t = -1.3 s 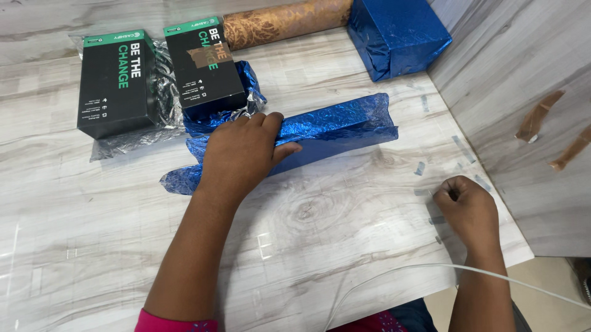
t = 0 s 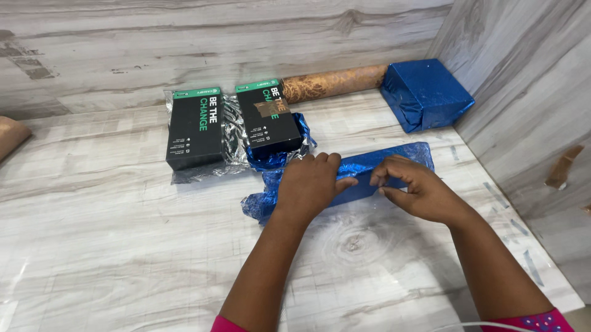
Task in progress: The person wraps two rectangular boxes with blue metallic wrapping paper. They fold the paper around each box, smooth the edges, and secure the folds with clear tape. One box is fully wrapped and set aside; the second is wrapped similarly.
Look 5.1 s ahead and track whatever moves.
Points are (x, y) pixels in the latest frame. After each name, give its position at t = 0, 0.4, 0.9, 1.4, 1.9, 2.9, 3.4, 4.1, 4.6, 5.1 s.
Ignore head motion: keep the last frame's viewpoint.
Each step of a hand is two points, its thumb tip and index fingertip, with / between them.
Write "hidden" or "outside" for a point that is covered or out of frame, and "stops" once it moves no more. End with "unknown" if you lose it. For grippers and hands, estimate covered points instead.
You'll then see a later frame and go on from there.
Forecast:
long box in blue metallic wrapping paper: (344, 180) (345, 179) (346, 178) (346, 177) (347, 176) (343, 177) (344, 177) (345, 178) (345, 179) (366, 93)
small piece of clear tape: (379, 188) (369, 184) (367, 178) (367, 174) (365, 176) hidden hidden hidden (365, 168) hidden
left hand: (357, 184)/(331, 168) (356, 185)/(332, 168) (356, 184)/(329, 168) (357, 183)/(331, 167) (357, 182)/(331, 165) (358, 182)/(332, 165) (359, 181)/(333, 166) (360, 183)/(333, 166) (360, 191)/(332, 166) (334, 149)/(310, 114)
right hand: (381, 194)/(376, 186) (372, 175)/(361, 166) (363, 167)/(357, 162) (363, 169)/(361, 157) (366, 177)/(358, 161) (359, 184)/(359, 157) (360, 187)/(357, 160) (361, 185)/(364, 154) (400, 187)/(405, 132) (427, 148)/(423, 126)

